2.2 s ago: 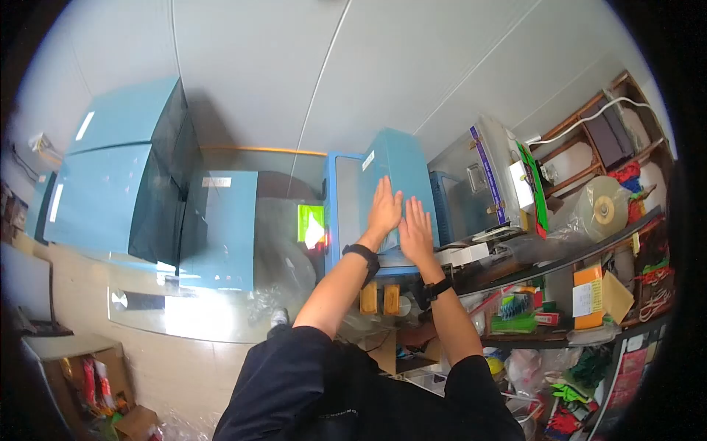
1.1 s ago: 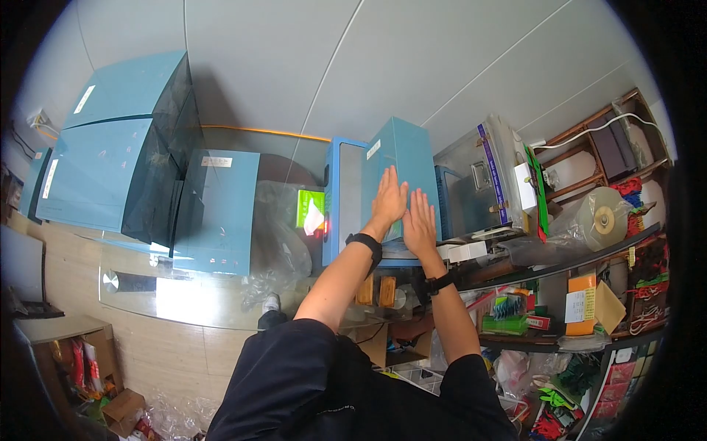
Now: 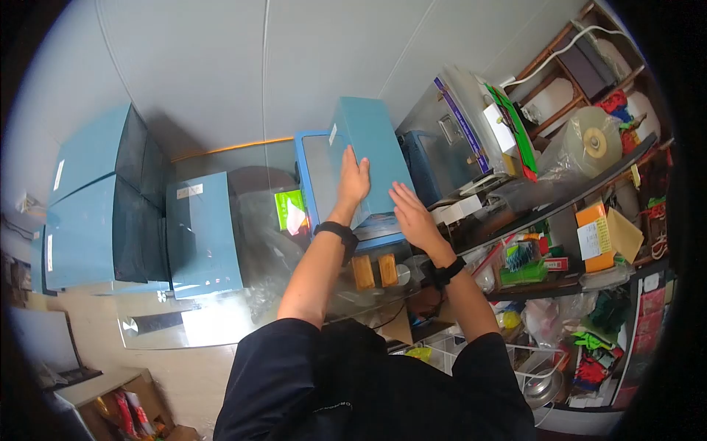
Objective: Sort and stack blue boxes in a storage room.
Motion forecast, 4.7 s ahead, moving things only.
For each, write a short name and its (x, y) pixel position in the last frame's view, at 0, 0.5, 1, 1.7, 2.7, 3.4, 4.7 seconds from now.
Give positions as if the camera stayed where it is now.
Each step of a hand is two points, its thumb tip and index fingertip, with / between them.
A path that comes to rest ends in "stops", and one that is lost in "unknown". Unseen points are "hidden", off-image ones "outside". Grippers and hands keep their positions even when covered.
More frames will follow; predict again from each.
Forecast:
blue box with cream calligraphy label: (369, 157) (377, 157) (382, 158) (402, 153) (355, 166) (372, 171) (363, 170)
left hand: (364, 158)/(348, 145) (364, 160)/(345, 153) (379, 169)/(351, 167) (399, 165)/(378, 162) (324, 157)/(309, 157) (344, 169)/(335, 159) (379, 205)/(366, 183)
right hand: (397, 208)/(393, 191) (391, 205)/(394, 193) (394, 205)/(398, 192) (416, 200)/(418, 187) (316, 236)/(317, 224) (404, 203)/(407, 189) (391, 196)/(396, 177)

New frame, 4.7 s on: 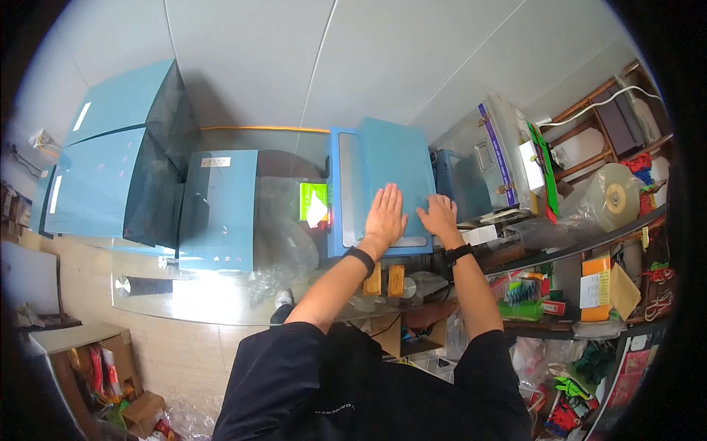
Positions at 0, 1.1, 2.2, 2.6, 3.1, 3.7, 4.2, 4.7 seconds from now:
blue box with cream calligraphy label: (397, 179) (395, 178) (395, 183) (401, 179) (399, 170) (408, 159) (408, 169) (408, 171)
left hand: (406, 215)/(398, 191) (391, 156)/(380, 136) (396, 197)/(380, 172) (397, 193)/(379, 169) (385, 187)/(369, 166) (377, 171)/(370, 166) (404, 185)/(384, 161) (403, 183)/(382, 160)
right hand: (418, 210)/(426, 192) (405, 192)/(409, 176) (424, 205)/(430, 197) (428, 204)/(435, 193) (431, 200)/(441, 181) (394, 196)/(403, 176) (431, 203)/(434, 193) (431, 201)/(435, 184)

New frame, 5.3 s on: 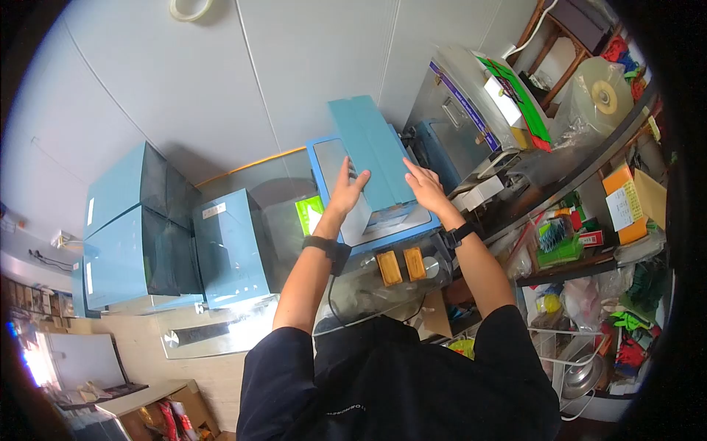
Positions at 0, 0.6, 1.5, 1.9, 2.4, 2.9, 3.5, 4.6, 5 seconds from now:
blue box with cream calligraphy label: (372, 157) (370, 157) (358, 164) (353, 166) (360, 178) (356, 193) (314, 225) outside outside
left hand: (367, 172)/(345, 157) (368, 174)/(344, 158) (371, 179)/(344, 170) (357, 178)/(339, 169) (353, 203)/(350, 191) (342, 241)/(335, 233) (305, 266)/(324, 260) outside outside
right hand: (407, 177)/(404, 160) (407, 177)/(404, 160) (408, 172)/(401, 157) (400, 176)/(395, 159) (375, 217)/(407, 168) (379, 226)/(387, 167) (372, 254)/(346, 198) outside outside

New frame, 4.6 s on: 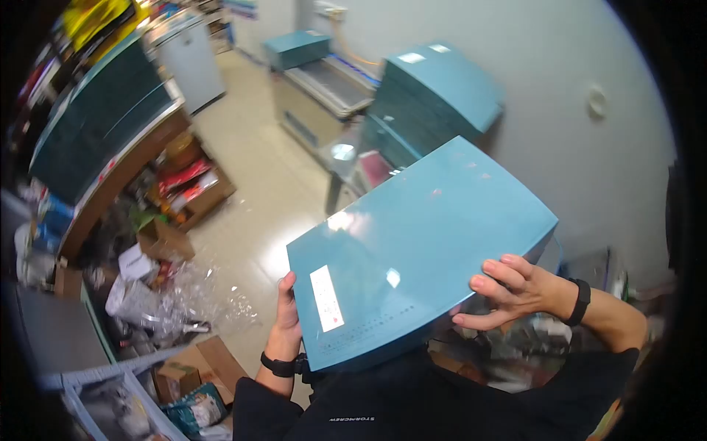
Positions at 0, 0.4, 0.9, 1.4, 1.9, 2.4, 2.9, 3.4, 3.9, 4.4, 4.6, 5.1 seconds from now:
blue box with cream calligraphy label: (414, 251) (240, 158) (192, 105) (155, 58) (126, 47) (118, 52) (120, 54) (122, 57) (104, 76) (104, 76) (104, 76) hidden
left hand: (290, 273)/(327, 264) (120, 209)/(153, 193) (87, 139)/(110, 130) (81, 56)/(97, 57) (69, 50)/(82, 50) (73, 73)/(63, 73) (73, 79)/(68, 80) (78, 95)/(68, 94) (81, 87)/(68, 87) (245, 44)/(246, 49) (269, 40)/(265, 39) (283, 53)/(274, 55)
right hand: (481, 294)/(459, 318) (273, 172)/(221, 170) (212, 89)/(179, 75) (168, 32)/(154, 29) (134, 41)/(111, 35) (122, 50)/(100, 47) (131, 28)/(138, 24) (133, 46)/(139, 40) (148, 53)/(153, 44) (268, 72)/(267, 73) (285, 72)/(286, 73) (289, 79)/(292, 92)

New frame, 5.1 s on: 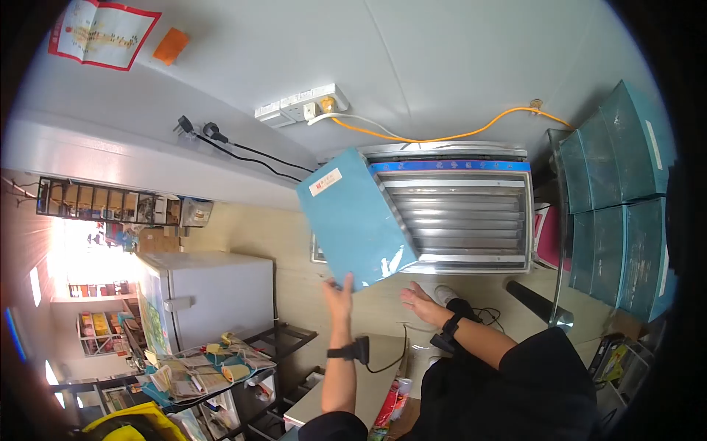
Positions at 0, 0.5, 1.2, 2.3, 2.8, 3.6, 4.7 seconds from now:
film-wrapped blue box with red-stamped label: (356, 218) (358, 221) (400, 265) (513, 388) hidden hidden hidden
left hand: (350, 273)/(334, 277) (327, 241)/(313, 229) (356, 222)/(351, 218) (488, 352)/(497, 323) unknown
right hand: (406, 291)/(410, 282) (402, 276)/(393, 276) (446, 298)/(433, 291) (517, 427)/(517, 404) outside unknown

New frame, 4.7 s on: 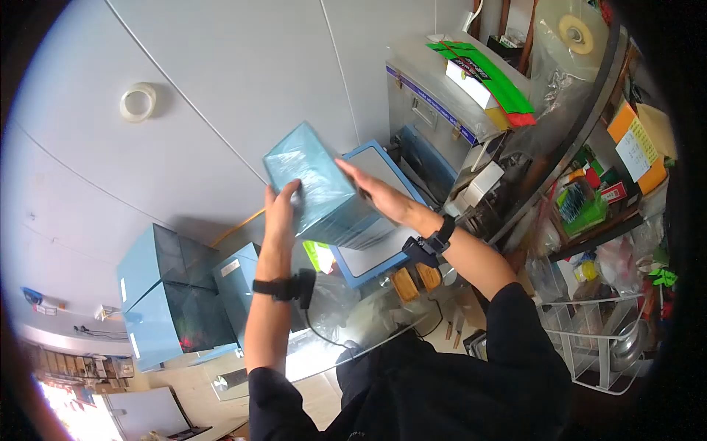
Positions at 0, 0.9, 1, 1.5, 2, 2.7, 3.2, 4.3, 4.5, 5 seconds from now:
film-wrapped blue box with red-stamped label: (325, 194) (357, 190) (357, 192) (358, 193) (359, 192) (358, 194) (359, 193) (347, 171) (342, 149) (365, 209)
left hand: (295, 180)/(289, 178) (339, 163)/(317, 148) (340, 163)/(318, 148) (340, 163)/(318, 147) (341, 164)/(319, 148) (341, 161)/(319, 148) (341, 161)/(318, 148) (326, 162)/(328, 158) (334, 165)/(323, 149) (299, 185)/(341, 179)
right hand: (351, 178)/(338, 164) (347, 163)/(343, 145) (346, 163)/(339, 146) (349, 164)/(342, 147) (349, 167)/(342, 151) (348, 161)/(342, 147) (347, 162)/(340, 146) (359, 126)/(342, 143) (365, 125)/(346, 140) (383, 149)/(362, 168)

